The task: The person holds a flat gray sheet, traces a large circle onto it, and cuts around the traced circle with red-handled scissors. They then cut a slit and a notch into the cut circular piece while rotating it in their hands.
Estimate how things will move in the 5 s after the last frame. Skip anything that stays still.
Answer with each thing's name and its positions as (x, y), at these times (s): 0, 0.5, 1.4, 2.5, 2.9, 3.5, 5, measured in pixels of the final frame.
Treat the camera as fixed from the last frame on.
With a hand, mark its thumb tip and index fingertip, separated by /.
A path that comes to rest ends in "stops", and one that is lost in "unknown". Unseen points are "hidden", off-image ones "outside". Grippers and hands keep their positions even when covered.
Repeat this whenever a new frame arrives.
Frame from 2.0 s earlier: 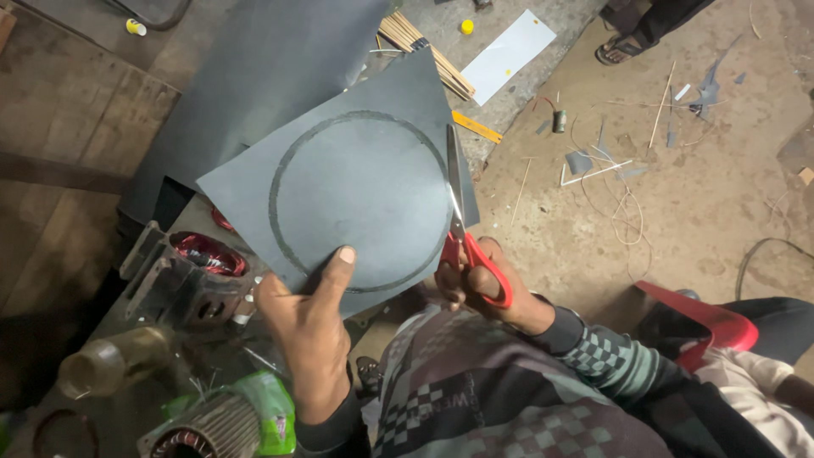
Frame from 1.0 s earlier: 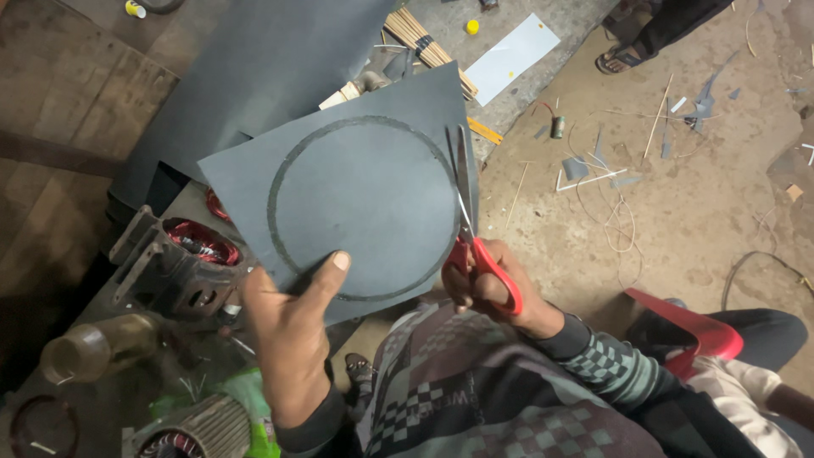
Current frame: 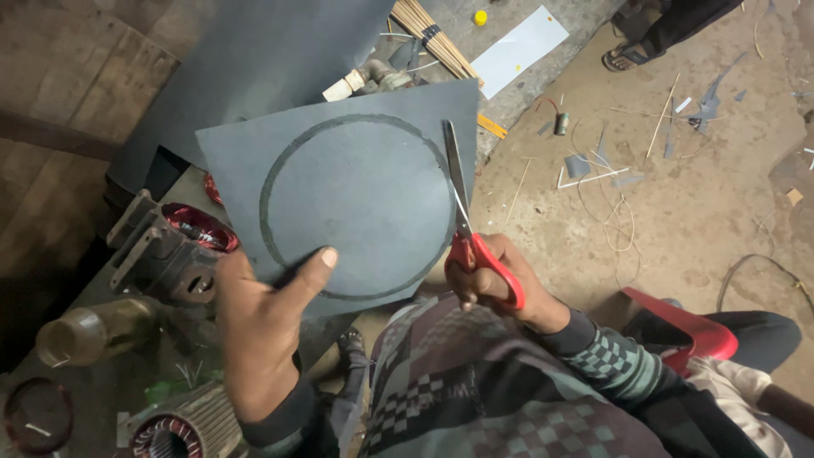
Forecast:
gray sheet with traced circle: (357, 206) (378, 171) (368, 167) (367, 169) (370, 175) (368, 178) (348, 190)
red-handled scissors: (464, 229) (475, 210) (464, 209) (470, 209) (476, 213) stops
left hand: (327, 259)/(322, 234) (358, 279)/(357, 256) (369, 214)/(318, 186) (367, 218)/(316, 191) (368, 224)/(312, 193) (367, 229)/(306, 194) (339, 239)/(287, 187)
right hand: (481, 280)/(475, 294) (484, 268)/(465, 273) (503, 264)/(448, 259) (505, 263)/(440, 247) (512, 272)/(439, 239) (506, 271)/(452, 261) (478, 255)/(476, 268)

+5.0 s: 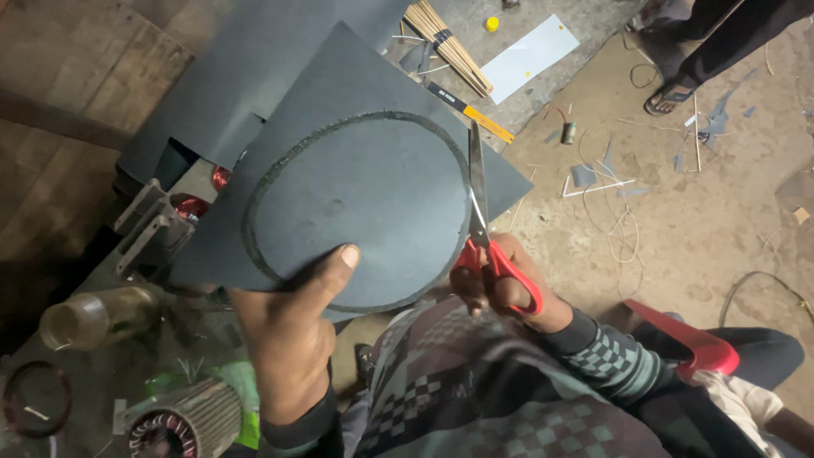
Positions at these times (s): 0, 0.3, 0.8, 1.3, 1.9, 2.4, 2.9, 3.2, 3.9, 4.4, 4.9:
gray sheet with traced circle: (359, 210) (356, 202) (358, 202) (352, 199) (358, 218) (360, 234) (382, 208) (390, 179) (386, 162) (400, 190) (393, 194)
red-handled scissors: (480, 233) (485, 226) (491, 220) (492, 219) (493, 230) (489, 235) (503, 222) (496, 223) (493, 200) (506, 217) (496, 221)
left hand: (348, 257)/(300, 204) (346, 248)/(291, 188) (341, 244)/(286, 174) (333, 241)/(286, 169) (332, 254)/(295, 165) (332, 265)/(314, 195) (275, 257)/(284, 197) (370, 282)/(350, 240) (379, 208)/(381, 185) (408, 234)/(380, 214) (389, 238)/(369, 213)
right hand: (480, 273)/(477, 285) (480, 257)/(481, 283) (504, 284)/(499, 282) (505, 283)/(497, 278) (506, 292)/(498, 290) (502, 295)/(501, 292) (497, 279)/(492, 267) (475, 268)/(488, 270) (488, 265)/(454, 244) (518, 292)/(459, 238) (508, 287)/(467, 257)

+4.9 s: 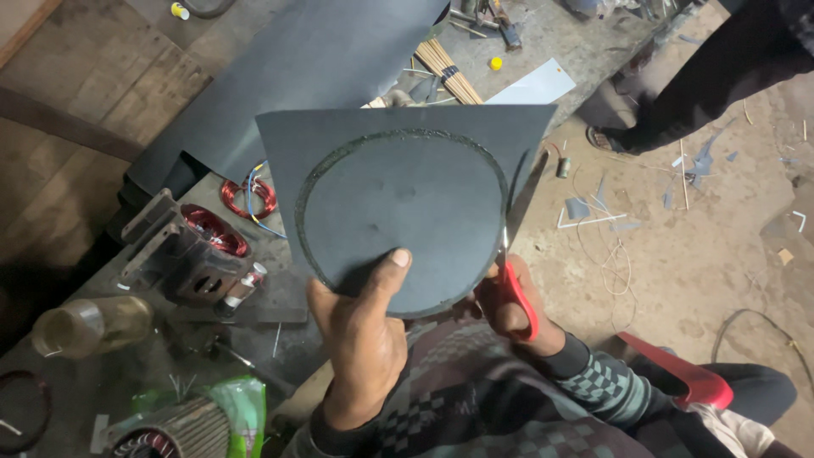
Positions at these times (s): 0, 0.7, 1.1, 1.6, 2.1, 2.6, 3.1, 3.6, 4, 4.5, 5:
gray sheet with traced circle: (402, 220) (393, 225) (399, 226) (394, 229) (390, 235) (389, 232) (397, 230) (411, 228) (432, 187) (452, 170) (468, 188)
red-handled scissors: (502, 252) (493, 256) (494, 257) (489, 256) (489, 258) (490, 254) (501, 247) (511, 242) (523, 218) (529, 218) (538, 224)
left hand: (396, 265)/(376, 238) (390, 266)/(349, 230) (396, 266)/(364, 238) (391, 266)/(366, 236) (384, 270)/(363, 232) (380, 267)/(357, 217) (387, 262)/(372, 216) (400, 259)/(379, 222) (403, 228)/(379, 189) (468, 222)/(458, 216) (475, 233)/(445, 210)
right hand: (515, 321)/(471, 287) (513, 322)/(476, 298) (521, 318)/(474, 299) (490, 300)/(485, 301) (491, 297)/(487, 297) (499, 305)/(485, 304) (511, 304)/(502, 299) (514, 297)/(510, 297) (515, 255)/(513, 268) (523, 272)/(511, 274) (556, 278)/(506, 258)

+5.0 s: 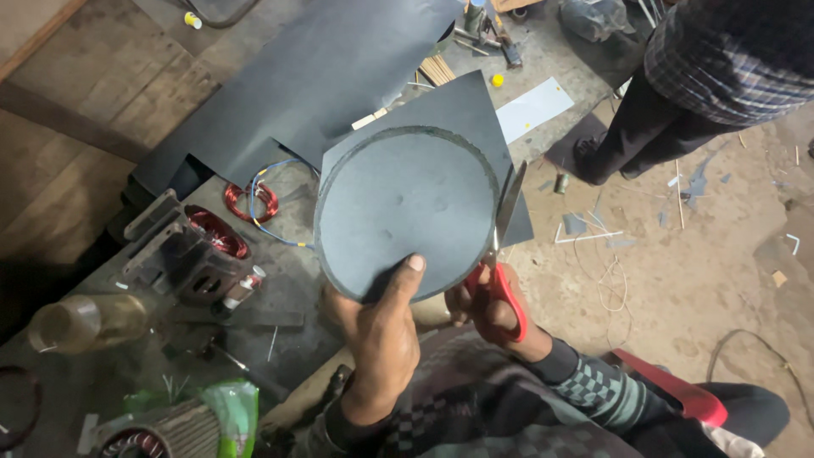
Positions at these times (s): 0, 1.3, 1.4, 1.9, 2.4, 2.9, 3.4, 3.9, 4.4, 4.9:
gray sheet with traced circle: (407, 214) (432, 261) (432, 263) (432, 266) (429, 272) (430, 257) (407, 270) (423, 279) (436, 295) (442, 306)
red-handled scissors: (492, 253) (502, 286) (502, 288) (499, 288) (501, 291) (506, 287) (487, 297) (494, 303) (502, 311) (505, 319)
left hand: (412, 264)/(383, 237) (434, 304)/(416, 275) (435, 303)/(420, 275) (432, 307)/(423, 285) (423, 307)/(417, 281) (410, 305)/(386, 279) (413, 314)/(370, 294) (424, 316)/(399, 295) (437, 327)/(418, 302) (439, 334)/(418, 305)
right hand: (506, 315)/(461, 288) (527, 337)/(495, 333) (528, 338)/(489, 332) (521, 333)/(489, 329) (522, 337)/(492, 335) (494, 323)/(487, 330) (495, 343)/(476, 331) (507, 346)/(485, 321) (522, 356)/(491, 341) (521, 359)/(499, 355)

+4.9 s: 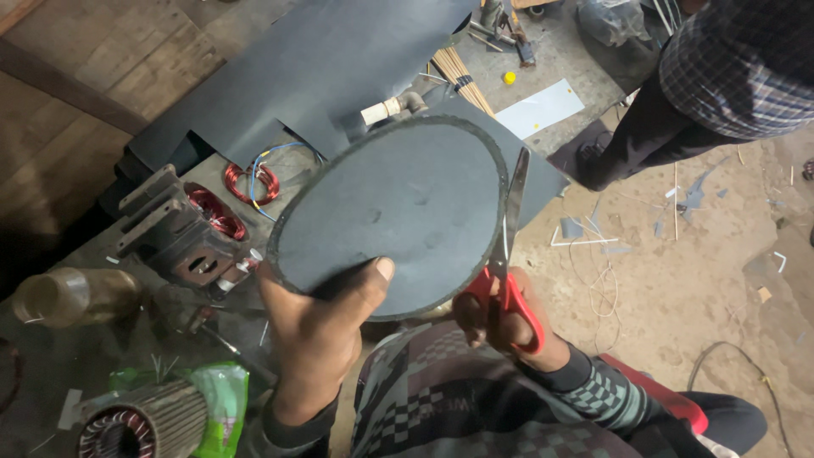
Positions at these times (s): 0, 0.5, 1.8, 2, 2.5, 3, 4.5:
gray sheet with traced circle: (387, 218) (378, 214) (361, 214) (355, 221) (361, 240) (382, 273) (375, 280)
red-handled scissors: (499, 263) (496, 261) (495, 249) (494, 255) (490, 269) (497, 297) (495, 304)
left hand: (376, 268)/(344, 213) (367, 262)/(351, 213) (337, 255)/(333, 196) (334, 260)/(336, 210) (335, 269)/(288, 199) (359, 302)/(316, 229) (353, 310)/(314, 192)
right hand: (523, 326)/(484, 323) (496, 321)/(488, 326) (489, 313)/(487, 322) (496, 322)/(487, 325) (492, 329)/(484, 330) (501, 352)/(496, 349) (495, 343)/(500, 353)

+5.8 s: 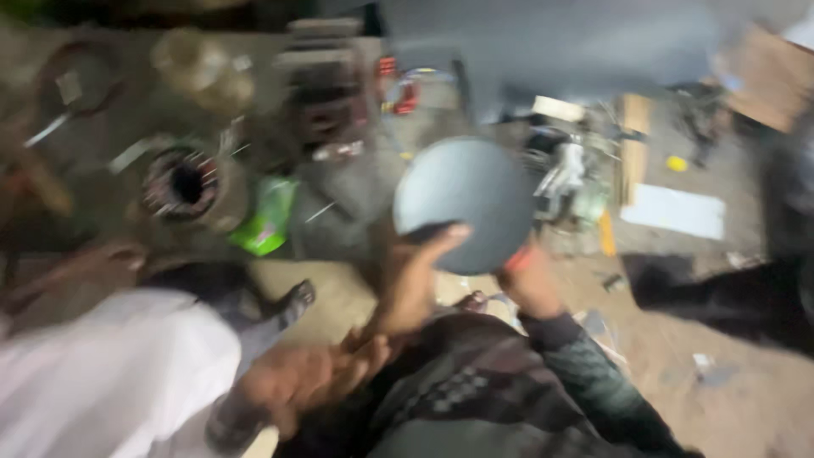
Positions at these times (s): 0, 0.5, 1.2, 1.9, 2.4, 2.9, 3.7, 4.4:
gray sheet with traced circle: (464, 206) (479, 259) (443, 215) (413, 207) (425, 209) (417, 208) (418, 203) (426, 224)
red-handled scissors: (519, 258) (348, 217) (96, 274) stops
left hand: (454, 238)/(461, 236) (444, 289)/(462, 273) (435, 251)/(435, 232) (403, 230)/(392, 209) (413, 230)/(407, 213) (406, 228)/(401, 211) (408, 223)/(403, 209) (413, 248)/(417, 233)
right hand: (492, 262)/(484, 239) (410, 285)/(400, 272) (443, 230)/(433, 202) (415, 238)/(407, 225) (430, 242)/(418, 240) (426, 250)/(414, 250) (424, 252)/(414, 252) (401, 251)/(358, 237)

